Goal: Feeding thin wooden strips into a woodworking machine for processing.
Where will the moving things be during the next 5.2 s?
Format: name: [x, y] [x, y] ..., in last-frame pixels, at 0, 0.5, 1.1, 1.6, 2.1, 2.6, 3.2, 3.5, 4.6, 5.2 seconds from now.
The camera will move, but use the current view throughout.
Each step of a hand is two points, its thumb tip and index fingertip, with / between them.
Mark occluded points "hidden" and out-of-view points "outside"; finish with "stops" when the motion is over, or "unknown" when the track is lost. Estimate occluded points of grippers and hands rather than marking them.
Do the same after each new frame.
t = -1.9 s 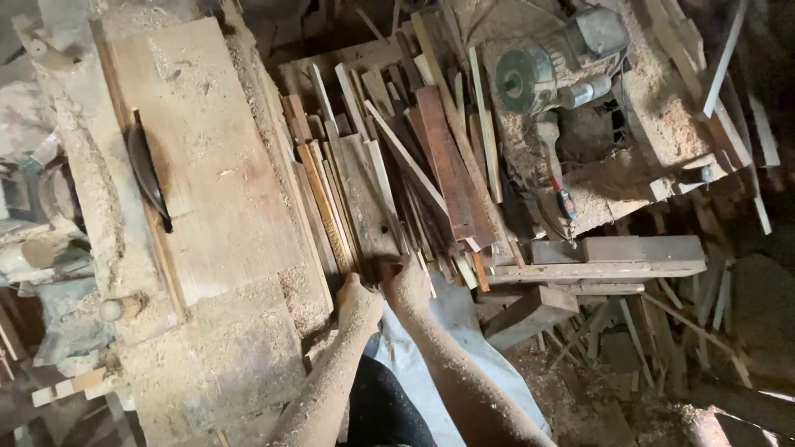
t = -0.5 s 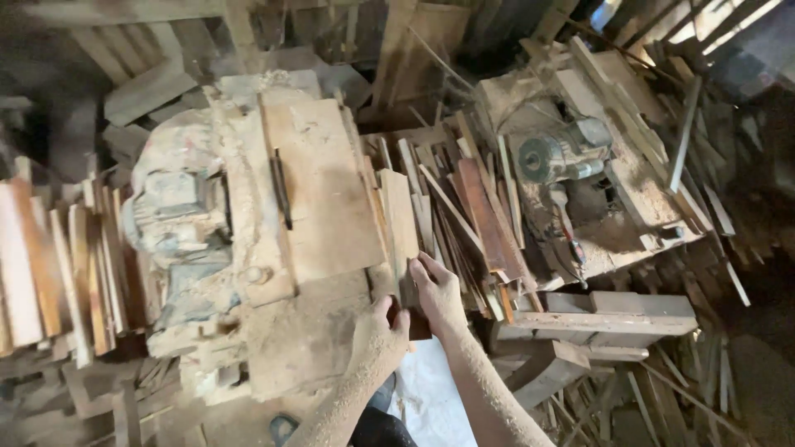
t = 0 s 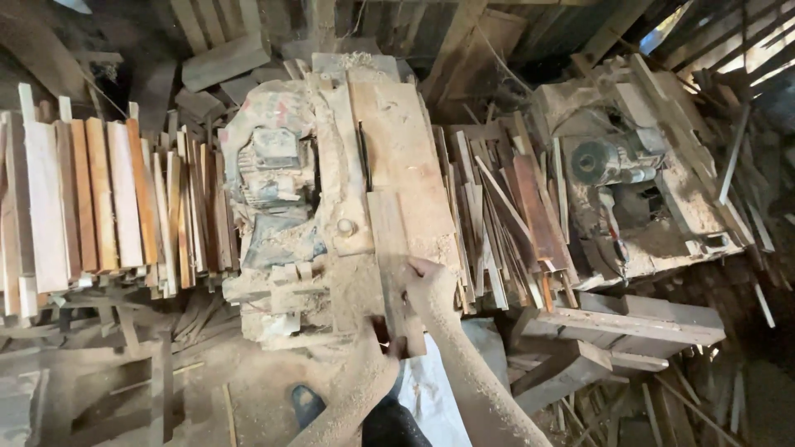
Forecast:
knotted wooden board: [395, 271] [393, 251] [383, 202] [377, 181] [414, 292] [402, 276] [389, 250] [385, 237] [435, 232] [394, 269]
left hand: [399, 339]/[389, 334] [389, 336]/[389, 298] [383, 287]/[382, 245] [382, 255]/[375, 225] [401, 317]/[410, 348] [407, 338]/[398, 328] [384, 349]/[383, 286] [382, 328]/[382, 268] [432, 288]/[422, 278] [403, 313]/[393, 314]
right hand: [407, 267]/[418, 284] [399, 243]/[410, 267] [391, 199]/[392, 199] [383, 181]/[388, 178] [429, 293]/[414, 271] [410, 258]/[407, 264] [395, 233]/[401, 251] [392, 219]/[389, 228] [450, 235]/[458, 221] [393, 259]/[396, 254]

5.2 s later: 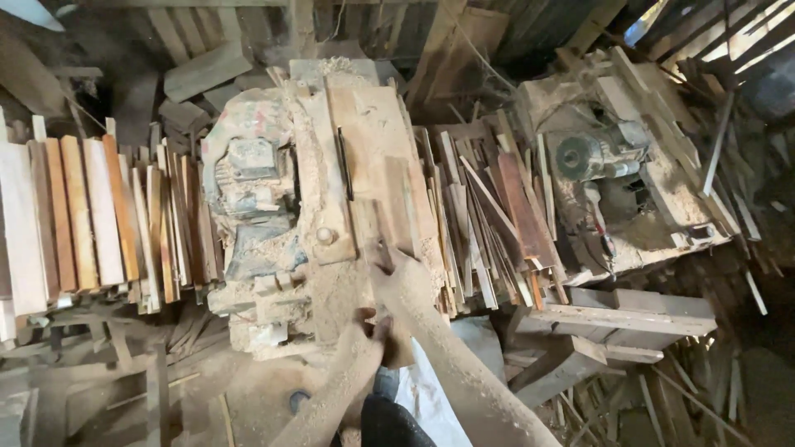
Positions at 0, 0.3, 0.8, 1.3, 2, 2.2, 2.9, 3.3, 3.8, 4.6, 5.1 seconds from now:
knotted wooden board: [376, 276] [367, 272] [361, 245] [354, 211] [355, 212] [366, 276] [369, 279] [364, 253] [356, 218] [368, 268] [435, 232]
left hand: [387, 319]/[378, 321] [395, 356]/[360, 308] [368, 342]/[366, 282] [363, 295]/[362, 260] [379, 283]/[368, 256] [373, 326]/[367, 329] [368, 355]/[373, 323] [363, 345]/[369, 294] [365, 306]/[361, 255] [382, 336]/[374, 324] [433, 282]/[420, 261]
right hand: [374, 266]/[378, 260] [359, 250]/[362, 266] [356, 230]/[363, 245] [367, 239]/[366, 250] [372, 239]/[370, 247] [393, 294]/[394, 297] [373, 256]/[387, 278] [370, 238]/[380, 255] [359, 242]/[364, 237] [376, 294]/[383, 287] [465, 227]/[477, 235]

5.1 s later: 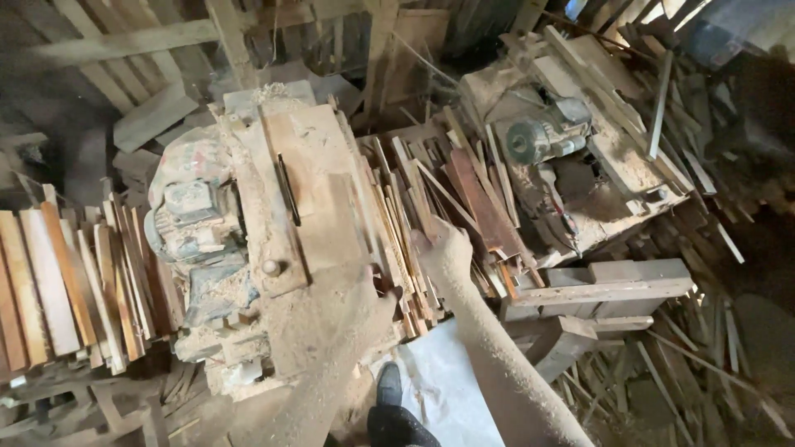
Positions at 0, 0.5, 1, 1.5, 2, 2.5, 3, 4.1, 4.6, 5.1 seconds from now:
knotted wooden board: [370, 248] [335, 250] [78, 283] outside outside hidden hidden hidden hidden hidden
bunch of thin wooden strips: hidden hidden hidden hidden hidden hidden [418, 213] [410, 224] [433, 209] [435, 215]
left hand: [388, 295]/[374, 276] [330, 321]/[327, 298] [151, 341]/[144, 320] outside [58, 320]/[67, 305] [351, 252]/[347, 240] [419, 266]/[408, 252] [417, 250]/[407, 244] stops
right hand: [411, 235]/[424, 241] [349, 290]/[354, 304] [153, 337]/[161, 327] outside [102, 319]/[94, 298] [357, 255]/[354, 235] [413, 271]/[423, 269] [406, 283]/[415, 285] [441, 266]/[460, 247] [389, 298]/[391, 297]

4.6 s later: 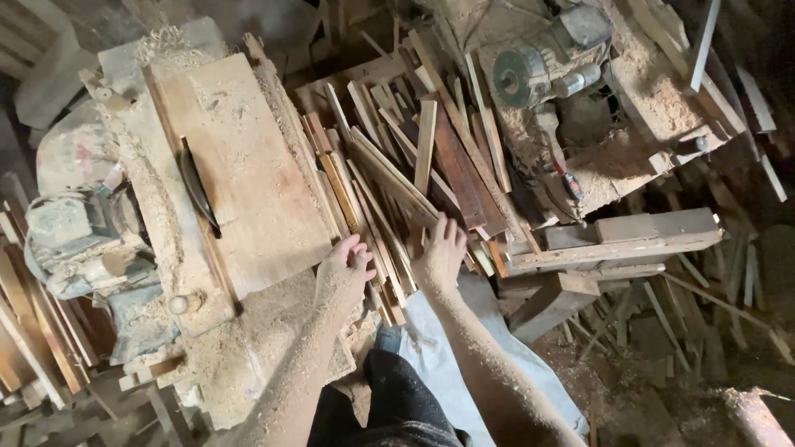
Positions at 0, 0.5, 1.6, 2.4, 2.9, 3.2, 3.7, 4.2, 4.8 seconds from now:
plain brown wooden board: hidden hidden hidden [372, 222] [300, 304] [255, 342] [250, 309] [239, 256] [219, 258]
left hand: [365, 251]/[359, 239] [361, 253]/[357, 240] [355, 259]/[354, 241] [366, 252]/[356, 243] [297, 331]/[294, 313] [276, 409]/[275, 392] [283, 411]/[265, 351] [262, 357]/[242, 304] [251, 324]/[238, 305]
right hand: [414, 247]/[436, 222] [365, 273]/[369, 270] [380, 261]/[386, 262] [397, 232]/[367, 257] [292, 282]/[302, 261] [255, 313]/[251, 311] [247, 286]/[247, 296] [263, 264]/[259, 266] [222, 280]/[216, 268]

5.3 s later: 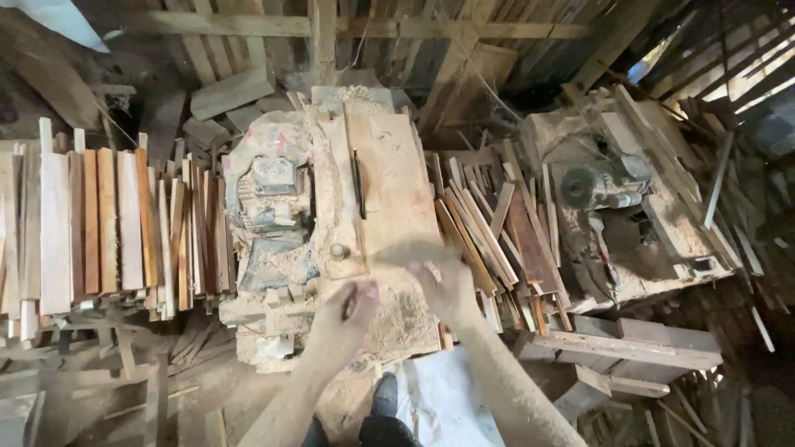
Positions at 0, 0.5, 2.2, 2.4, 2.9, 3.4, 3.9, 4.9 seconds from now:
plain brown wooden board: [407, 256] [385, 286] [452, 237] [434, 253] [386, 294] [378, 267] [373, 231] [393, 267]
left hand: [375, 293]/[383, 293] [398, 372]/[373, 319] [427, 297]/[418, 285] [417, 288]/[421, 291] [395, 342]/[385, 330] [372, 358]/[374, 295] [375, 306]/[364, 272] [369, 294]/[376, 284]
right hand: [386, 234]/[377, 230] [383, 262]/[384, 262] [452, 252]/[454, 262] [437, 261]/[435, 261] [386, 270]/[389, 283] [378, 247]/[379, 256] [371, 253]/[380, 249] [393, 280]/[391, 258]

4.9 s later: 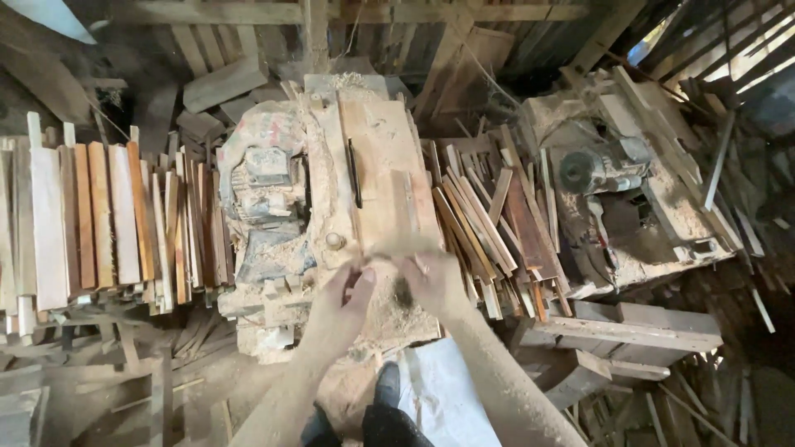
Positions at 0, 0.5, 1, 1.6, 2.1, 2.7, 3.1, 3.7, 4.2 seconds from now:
plain brown wooden board: [395, 252] [381, 273] [371, 241] [364, 195] [389, 251] [403, 257] [378, 273] [368, 239] [359, 193]
left hand: [371, 279]/[378, 269] [396, 344]/[374, 312] [380, 322]/[370, 272] [372, 272]/[364, 233] [399, 314]/[396, 297] [411, 279]/[418, 292] [385, 320]/[378, 318] [368, 330]/[372, 276] [366, 267]/[365, 252]
right hand: [395, 265]/[392, 243] [379, 258]/[389, 269] [374, 251]/[374, 250] [367, 222]/[369, 216] [418, 267]/[424, 253] [420, 263]/[413, 256] [386, 269]/[378, 267] [370, 229]/[365, 224] [362, 221]/[364, 219]

